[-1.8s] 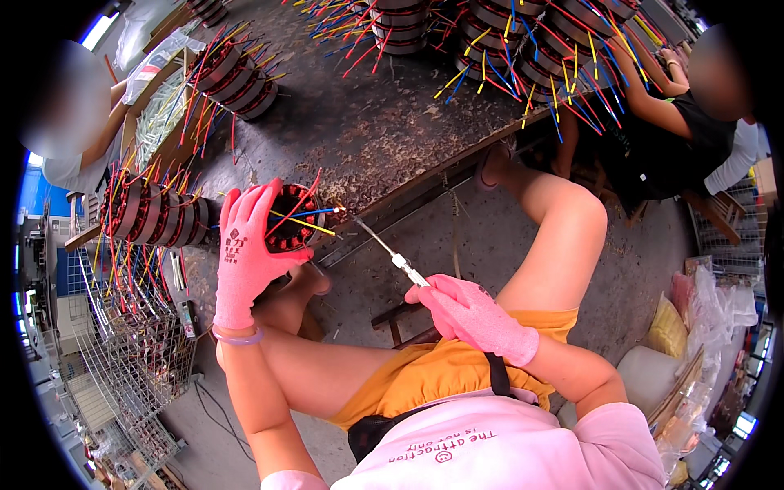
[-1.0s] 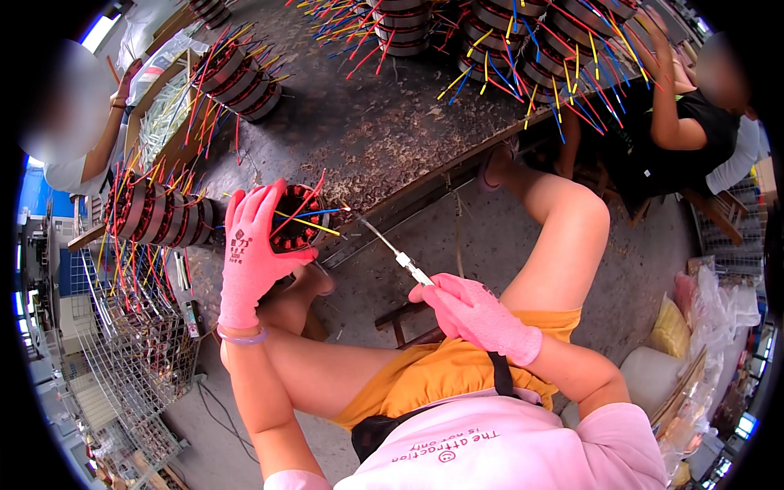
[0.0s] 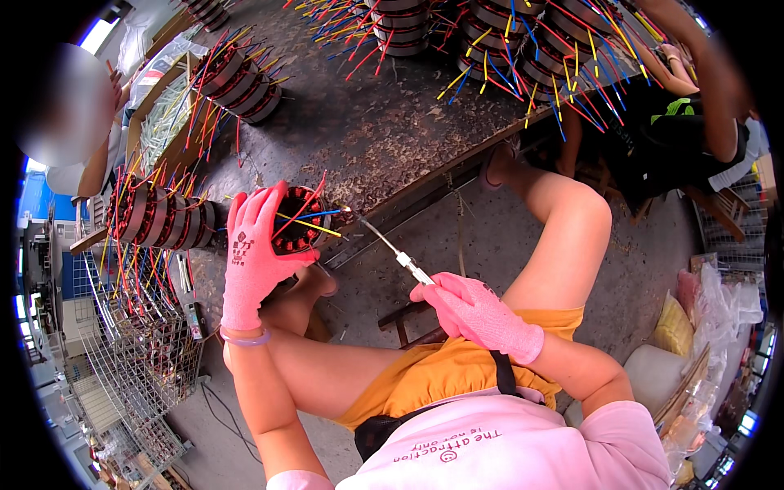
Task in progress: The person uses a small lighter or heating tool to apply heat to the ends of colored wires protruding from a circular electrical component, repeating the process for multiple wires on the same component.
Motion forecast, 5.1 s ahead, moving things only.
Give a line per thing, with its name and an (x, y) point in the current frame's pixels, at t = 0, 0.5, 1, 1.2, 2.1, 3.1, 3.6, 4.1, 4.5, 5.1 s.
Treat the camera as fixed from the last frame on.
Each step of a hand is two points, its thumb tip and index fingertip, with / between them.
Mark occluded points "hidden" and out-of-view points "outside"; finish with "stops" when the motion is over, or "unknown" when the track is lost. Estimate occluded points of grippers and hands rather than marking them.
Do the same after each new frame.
left hand: (307, 255)/(282, 184) (300, 257)/(294, 187) (291, 254)/(299, 187) stops

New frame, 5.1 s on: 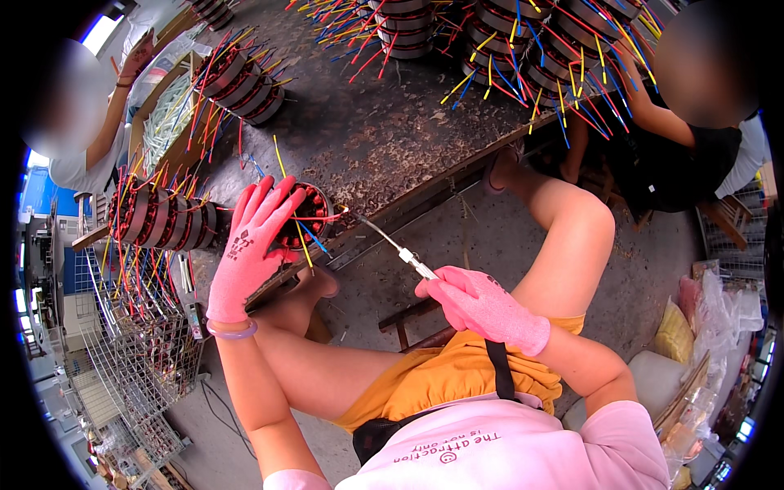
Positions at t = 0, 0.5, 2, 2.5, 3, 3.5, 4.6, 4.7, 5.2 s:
gas torch with thin metal nozzle: (405, 255) (405, 256) (422, 252) (456, 228) (476, 221) (470, 221) (450, 237) (448, 245) (435, 247)
round motor stator with colored wires: (299, 217) (300, 217) (301, 228) (242, 161) (201, 57) stops
round motor stator with colored wires: (129, 214) (129, 214) (129, 214) (129, 214) (129, 214) (129, 214) (214, 210) (275, 229) (293, 223)
left hand: (284, 252)/(302, 189) (286, 252)/(302, 189) (309, 268)/(306, 186) (285, 195)/(221, 126) (209, 58)/(175, 58) (221, 55)/(188, 62) (249, 242)/(187, 156) (299, 260)/(258, 180) (312, 249)/(280, 188)
right hand: (432, 284)/(424, 298) (431, 283)/(423, 297) (448, 282)/(437, 296) (481, 266)/(462, 277) (501, 251)/(476, 267) (499, 250)/(473, 266) (481, 273)/(459, 281) (477, 279)/(458, 289) (459, 278)/(445, 287)

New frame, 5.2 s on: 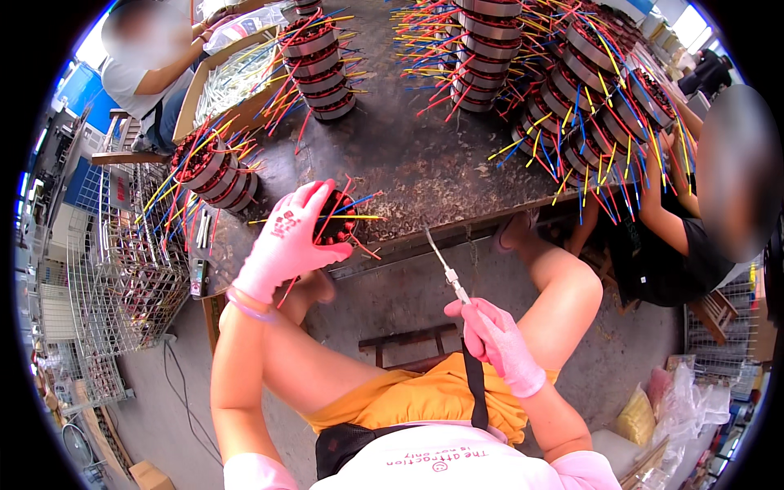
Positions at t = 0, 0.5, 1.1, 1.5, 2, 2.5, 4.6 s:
gas torch with thin metal nozzle: (452, 276) (456, 275) (466, 276) (469, 276) (467, 278) (466, 279) (445, 278)
left hand: (341, 247)/(330, 184) (361, 182)/(345, 184) (366, 252)/(364, 223) (360, 264)/(370, 259) (319, 262)/(329, 263) (326, 260)/(341, 275) unknown
right hand: (467, 306)/(450, 312) (470, 307)/(451, 312) (482, 308)/(460, 313) (485, 307)/(463, 313) (484, 309)/(462, 315) (483, 310)/(460, 316) (459, 310)/(437, 317)

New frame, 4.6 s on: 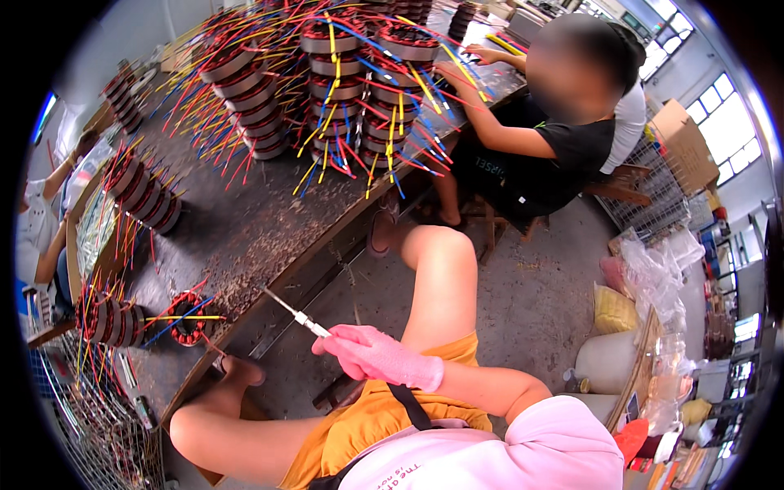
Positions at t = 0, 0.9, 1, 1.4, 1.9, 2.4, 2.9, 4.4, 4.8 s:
gas torch with thin metal nozzle: (301, 318) (303, 316) (312, 311) (308, 322) (309, 333) (306, 342) stops
right hand: (325, 340)/(318, 354) (327, 338)/(318, 350) (331, 336)/(323, 347) (329, 341)/(327, 354) (331, 353)/(330, 364) (328, 359)/(327, 370) stops

